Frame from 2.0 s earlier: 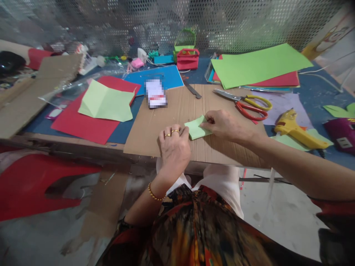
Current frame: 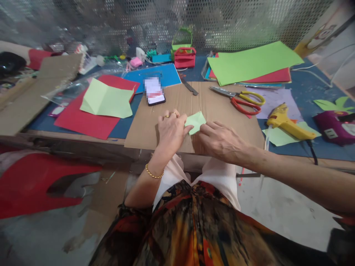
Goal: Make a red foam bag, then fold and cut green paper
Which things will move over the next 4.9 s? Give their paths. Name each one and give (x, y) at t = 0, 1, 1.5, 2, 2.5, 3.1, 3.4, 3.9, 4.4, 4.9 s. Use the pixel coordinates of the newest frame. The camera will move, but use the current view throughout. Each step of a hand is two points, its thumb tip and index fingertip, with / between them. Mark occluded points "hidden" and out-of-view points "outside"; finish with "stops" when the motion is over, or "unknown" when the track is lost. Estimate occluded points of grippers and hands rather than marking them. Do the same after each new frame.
small folded light green paper: (195, 122) (193, 122) (191, 122) (191, 122) (193, 121) (188, 128) (195, 124) (196, 124) (219, 142) (217, 160)
left hand: (190, 124)/(185, 126) (189, 127)/(185, 124) (180, 132)/(192, 131) (173, 132)/(189, 126) (172, 133)/(188, 126) (175, 131)/(189, 126) (175, 131)/(188, 127) (175, 128)/(184, 117) (214, 136)/(204, 139) (225, 149)/(208, 154)
right hand: (200, 137)/(198, 140) (194, 146)/(190, 125) (194, 145)/(189, 125) (195, 142)/(186, 133) (194, 147)/(186, 131) (188, 140)/(185, 121) (204, 120)/(203, 117) (193, 121)/(198, 118) (215, 135)/(224, 140) (220, 146)/(229, 159)

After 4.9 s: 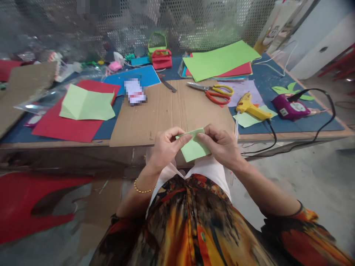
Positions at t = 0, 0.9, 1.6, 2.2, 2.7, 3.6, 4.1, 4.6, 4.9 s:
small folded light green paper: (194, 145) (194, 148) (186, 137) (192, 138) (196, 128) (194, 133) (180, 122) (177, 119) (184, 130)
scissors with red and yellow handles: (211, 91) (211, 91) (211, 91) (211, 91) (211, 91) (211, 91) (209, 93) (234, 86) (234, 155)
left hand: (198, 134)/(187, 142) (200, 149)/(194, 150) (185, 130)/(180, 140) (197, 135)/(192, 139) (195, 128)/(189, 137) (199, 133)/(192, 138) (186, 121)/(178, 128) (183, 119)/(176, 126) (191, 132)/(181, 136)
right hand: (194, 132)/(205, 143) (197, 136)/(198, 144) (188, 140)/(194, 156) (192, 140)/(207, 153) (195, 135)/(203, 153) (204, 120)/(213, 131) (213, 96)/(212, 94) (219, 102)/(221, 90) (228, 163)/(221, 152)

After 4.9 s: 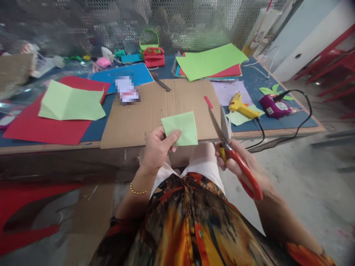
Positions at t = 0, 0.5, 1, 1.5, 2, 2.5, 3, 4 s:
small folded light green paper: (181, 129) (183, 137) (184, 138) (186, 138) (187, 139) stops
scissors with red and yellow handles: (230, 151) (215, 164) stops
left hand: (188, 130)/(178, 135) (191, 140)/(181, 144) (190, 140)/(181, 145) (191, 140)/(183, 145) (192, 140)/(183, 146) (194, 141)/(184, 146) (194, 140)/(184, 145) (199, 142)/(185, 145)
right hand: (225, 160)/(217, 150) (205, 173)/(204, 164) (205, 173)/(205, 164) (209, 171)/(206, 164) (209, 174)/(207, 164) (208, 172)/(206, 163) (210, 173)/(206, 163) (203, 171)/(204, 161)

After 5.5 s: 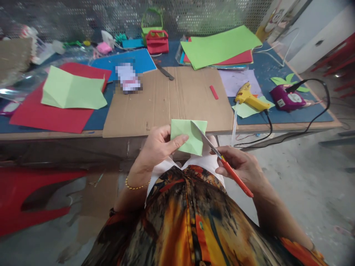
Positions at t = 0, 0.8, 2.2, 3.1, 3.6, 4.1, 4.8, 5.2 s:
small folded light green paper: (188, 137) (191, 142) (185, 146) (185, 144) stops
scissors with red and yellow handles: (221, 157) (219, 156) (214, 159) stops
left hand: (200, 138)/(180, 145) (196, 143)/(188, 146) (193, 151)/(184, 151) (193, 148)/(186, 148) (192, 147)/(185, 145) (193, 145)/(184, 147) (197, 147)/(186, 149) (195, 147)/(187, 147)
right hand: (207, 172)/(211, 160) (209, 172)/(210, 158) (208, 175)/(205, 160) (208, 167)/(203, 161) (206, 170)/(203, 161) (206, 167)/(201, 161) (204, 170)/(207, 163) (205, 169)/(205, 161)

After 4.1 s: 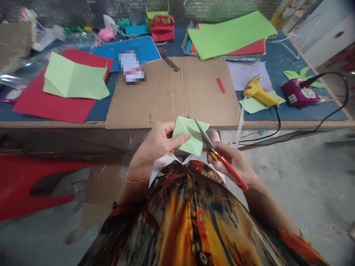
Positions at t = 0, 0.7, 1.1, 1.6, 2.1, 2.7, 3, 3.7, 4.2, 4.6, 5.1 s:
small folded light green paper: (189, 135) (190, 137) (190, 137) (189, 139) (186, 141) (182, 140) (169, 124) (168, 35) (177, 47) (179, 47) (188, 56)
scissors with red and yellow handles: (216, 154) (216, 153) (217, 153) (217, 153) (215, 154) (219, 146) (209, 124) (188, 76) (190, 67) stops
left hand: (197, 139)/(187, 141) (201, 141)/(189, 143) (199, 141)/(191, 141) (197, 144)/(187, 143) (191, 143)/(185, 145) (190, 142)/(182, 144) (174, 121)/(168, 127) (177, 29)/(168, 35) (186, 41)/(178, 46) (190, 42)/(182, 50) (193, 40)/(187, 59)
right hand: (210, 162)/(204, 156) (208, 164)/(210, 158) (208, 164)/(208, 156) (211, 167)/(207, 154) (209, 169)/(206, 156) (208, 156)/(211, 150) unknown

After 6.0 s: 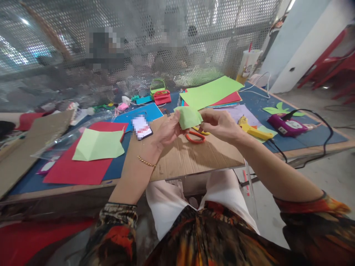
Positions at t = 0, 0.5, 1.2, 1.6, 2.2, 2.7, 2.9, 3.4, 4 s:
small folded light green paper: (189, 117) (187, 122) (193, 127) (195, 116) (190, 112) (186, 113) (186, 113) (189, 118) (194, 117)
left hand: (181, 104)/(189, 112) (180, 105)/(185, 116) (188, 111)/(196, 114) (203, 132)/(203, 123) (187, 108)/(190, 119) (190, 112)/(183, 115) (190, 112)/(184, 120) (192, 115)/(186, 121) (187, 112)/(185, 119)
right hand: (199, 128)/(191, 126) (193, 129)/(191, 127) (190, 122)/(205, 129) (196, 111)/(209, 120) (195, 111)/(208, 121) (191, 116)/(206, 123) (191, 116)/(206, 123) (191, 116)/(202, 122) (195, 111)/(207, 119)

